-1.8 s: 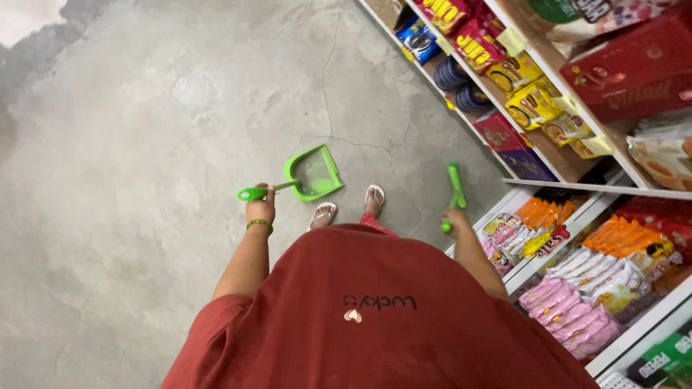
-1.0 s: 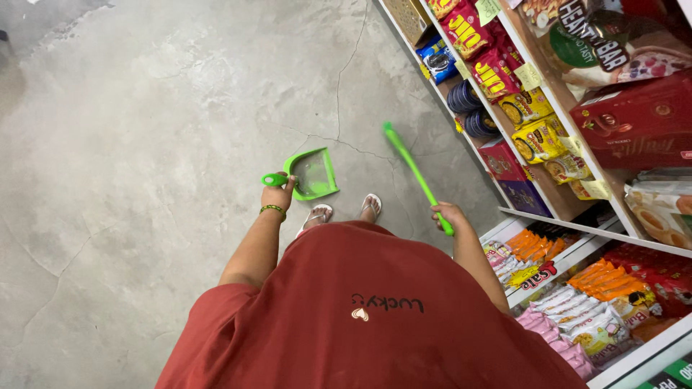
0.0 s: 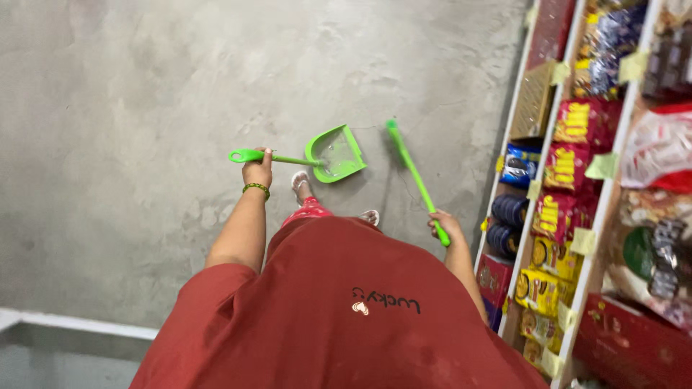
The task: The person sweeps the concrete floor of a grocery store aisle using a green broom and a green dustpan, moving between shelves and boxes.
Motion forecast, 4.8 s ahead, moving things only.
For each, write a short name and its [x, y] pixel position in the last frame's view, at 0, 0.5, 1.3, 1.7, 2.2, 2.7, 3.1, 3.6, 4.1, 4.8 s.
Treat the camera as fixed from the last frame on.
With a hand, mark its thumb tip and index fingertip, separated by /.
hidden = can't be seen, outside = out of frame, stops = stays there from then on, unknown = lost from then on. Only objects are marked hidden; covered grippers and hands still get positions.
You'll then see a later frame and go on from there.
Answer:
green long-handled dustpan: [330, 156] [244, 151] [204, 152] [200, 153] [194, 166] [190, 180] [194, 180] [194, 179] [197, 175] [171, 196]
green broom: [413, 173] [358, 161] [298, 140] [240, 142] [296, 10] [235, 147] [237, 86] [244, 126] [212, 87] [208, 113]
left hand: [268, 150]/[267, 151] [201, 169]/[199, 172] [182, 165]/[180, 168] [177, 165]/[177, 168] [180, 202]/[182, 207] [182, 203]/[183, 210] [182, 199]/[187, 204] [185, 197]/[189, 202] [179, 218]/[183, 220] [176, 250]/[179, 250]
right hand: [428, 209]/[427, 206] [354, 191]/[356, 194] [312, 171]/[313, 172] [295, 141]/[292, 137] [306, 39]/[310, 42] [271, 136]/[270, 137] [269, 73]/[271, 76] [281, 121]/[277, 122] [252, 60]/[251, 62] [242, 103]/[245, 99]

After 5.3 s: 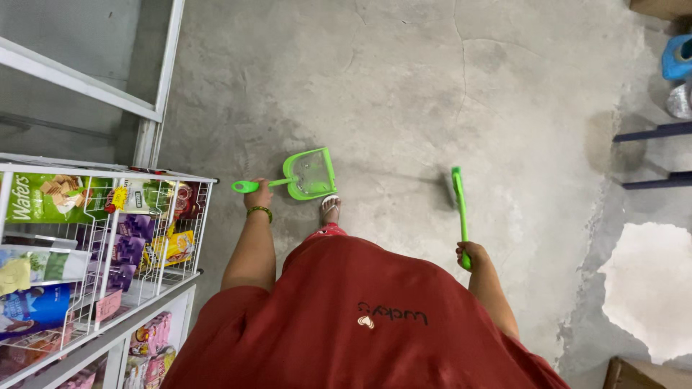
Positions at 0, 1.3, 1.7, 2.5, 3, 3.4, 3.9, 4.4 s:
green long-handled dustpan: [306, 175] [299, 163] [303, 159] [363, 134] [371, 135] [371, 131] [376, 133] [407, 120]
green broom: [462, 211] [370, 197] [342, 176] [485, 204] [406, 157] [510, 196] [400, 158] [520, 181]
left hand: [266, 178]/[265, 179] [276, 156]/[273, 158] [282, 145]/[279, 148] [345, 129]/[339, 131] [356, 123]/[350, 127] [357, 124]/[350, 126] [363, 120]/[355, 124] [377, 106]/[371, 109]
right hand: [456, 240]/[456, 243] [376, 227]/[377, 223] [372, 220]/[370, 212] [468, 219]/[465, 215] [442, 202]/[435, 197] [494, 215]/[489, 217] [432, 197]/[424, 193] [500, 210]/[498, 212]

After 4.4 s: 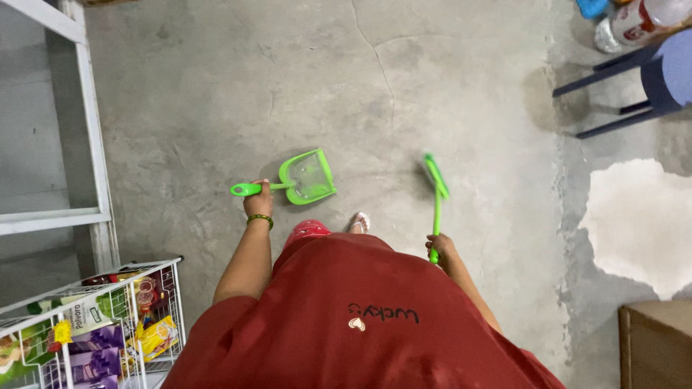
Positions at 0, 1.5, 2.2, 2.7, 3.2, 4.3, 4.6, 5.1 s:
green long-handled dustpan: [304, 179] [297, 108] [289, 102] [293, 96] [318, 78] [333, 74] stops
green broom: [437, 200] [325, 140] [404, 169] [316, 113] [453, 115] [442, 86] [473, 110] [376, 85]
left hand: [266, 179]/[265, 182] [279, 102]/[276, 107] [272, 99]/[268, 105] [276, 84]/[272, 91] [299, 69]/[297, 77] [314, 69]/[309, 76] [313, 73]/[308, 80] [317, 67]/[312, 73]
right hand: [426, 234]/[425, 235] [351, 174]/[348, 170] [390, 186]/[384, 186] [352, 157]/[348, 149] [448, 134]/[445, 139] [463, 113]/[459, 118] [454, 127]/[451, 130] [420, 114]/[412, 115]

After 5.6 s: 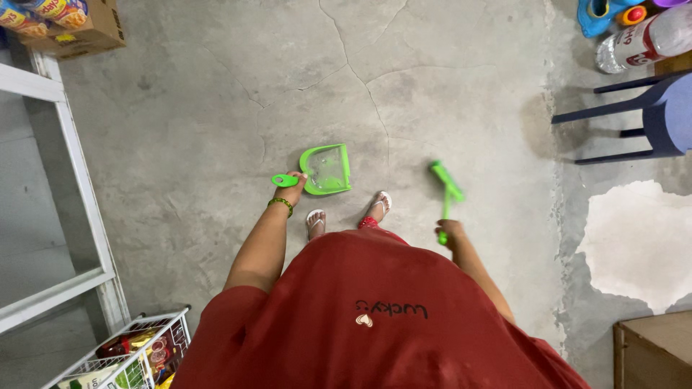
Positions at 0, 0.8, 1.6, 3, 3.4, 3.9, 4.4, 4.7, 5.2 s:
green long-handled dustpan: [322, 171] [345, 158] [356, 89] [350, 69] [350, 62] [357, 51] [390, 17] [400, 12] [403, 14]
green broom: [448, 198] [474, 181] [428, 136] [496, 137] [399, 106] [430, 67] [564, 35] [527, 37] [451, 28]
left hand: [307, 175]/[301, 176] [309, 153]/[307, 154] [316, 82]/[315, 82] [329, 58]/[324, 64] [330, 49]/[325, 55] [341, 31]/[337, 41] [360, 13]/[355, 23] [376, 13]/[370, 21] [386, 12]/[380, 20]
right hand: [439, 219]/[433, 219] [477, 219]/[474, 221] [445, 166]/[448, 171] [482, 158]/[477, 159] [402, 137]/[396, 139] [450, 111]/[445, 109] [559, 63]/[555, 67] [509, 73]/[506, 75] [501, 58]/[490, 58]

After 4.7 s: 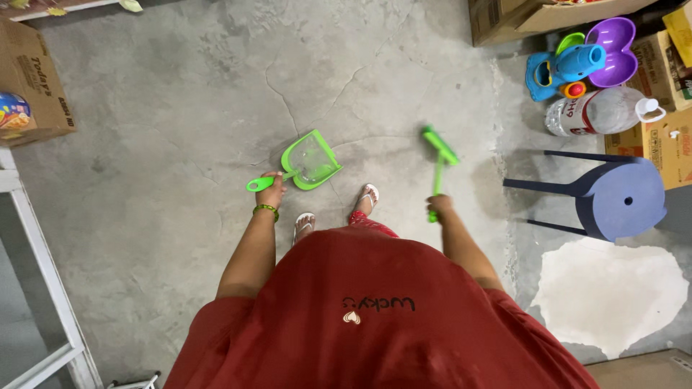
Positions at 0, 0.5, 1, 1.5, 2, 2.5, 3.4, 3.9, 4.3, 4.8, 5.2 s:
green long-handled dustpan: [307, 162] [311, 161] [316, 159] [328, 146] [342, 83] [343, 57] [359, 44] [357, 49] [347, 54] [338, 63] [337, 64]
green broom: [440, 165] [359, 172] [428, 167] [368, 155] [441, 95] [418, 68] [472, 23] [404, 40] [488, 11] [373, 69] [474, 4]
left hand: [281, 169]/[278, 171] [292, 165]/[289, 167] [301, 161]/[295, 164] [295, 137]/[291, 143] [307, 91]/[302, 95] [318, 59]/[313, 67] [345, 58]/[337, 64] [345, 56]/[338, 64] [321, 71]/[316, 77] [329, 69]/[324, 77] [327, 71]/[321, 79]
right hand: [424, 199]/[423, 198] [404, 205]/[399, 196] [422, 210]/[419, 204] [421, 192]/[414, 182] [443, 136]/[445, 131] [434, 106]/[434, 104] [474, 64]/[468, 61] [466, 50]/[457, 49] [489, 40]/[483, 43] [434, 75]/[423, 76] [485, 35]/[479, 38]

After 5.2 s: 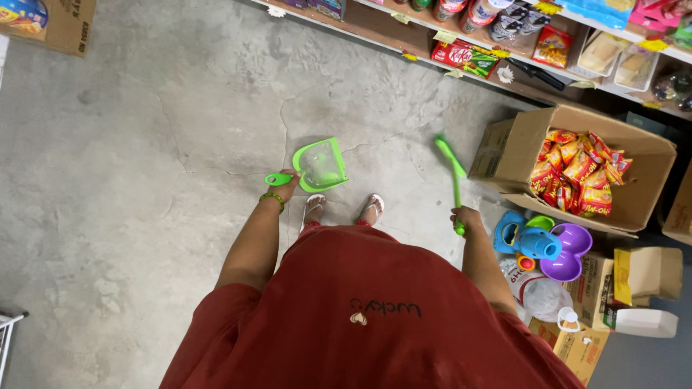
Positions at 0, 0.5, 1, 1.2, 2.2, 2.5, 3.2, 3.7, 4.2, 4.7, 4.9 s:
green long-handled dustpan: [317, 166] [316, 166] [317, 165] [317, 166] [271, 178] [270, 178] [264, 178] [263, 177] [331, 138] [360, 131] [362, 132]
green broom: [455, 179] [350, 185] [447, 189] [405, 196] [406, 167] [321, 188] [408, 168] [304, 189] [420, 166] [457, 169] [401, 163]
left hand: [304, 171]/[298, 170] [304, 168]/[298, 169] [303, 168]/[297, 167] [303, 166]/[298, 166] [243, 195]/[239, 196] [246, 190]/[242, 190] [240, 187]/[237, 189] [251, 179]/[249, 182] [301, 150]/[295, 151] [335, 137]/[327, 138] [341, 138]/[332, 139]
right hand: [451, 209]/[446, 207] [386, 223]/[382, 216] [440, 216]/[437, 215] [406, 226]/[403, 222] [397, 195]/[397, 194] [358, 216]/[355, 208] [400, 192]/[395, 193] [344, 217]/[342, 207] [422, 205]/[426, 199] [445, 192]/[441, 189] [416, 201]/[415, 195]

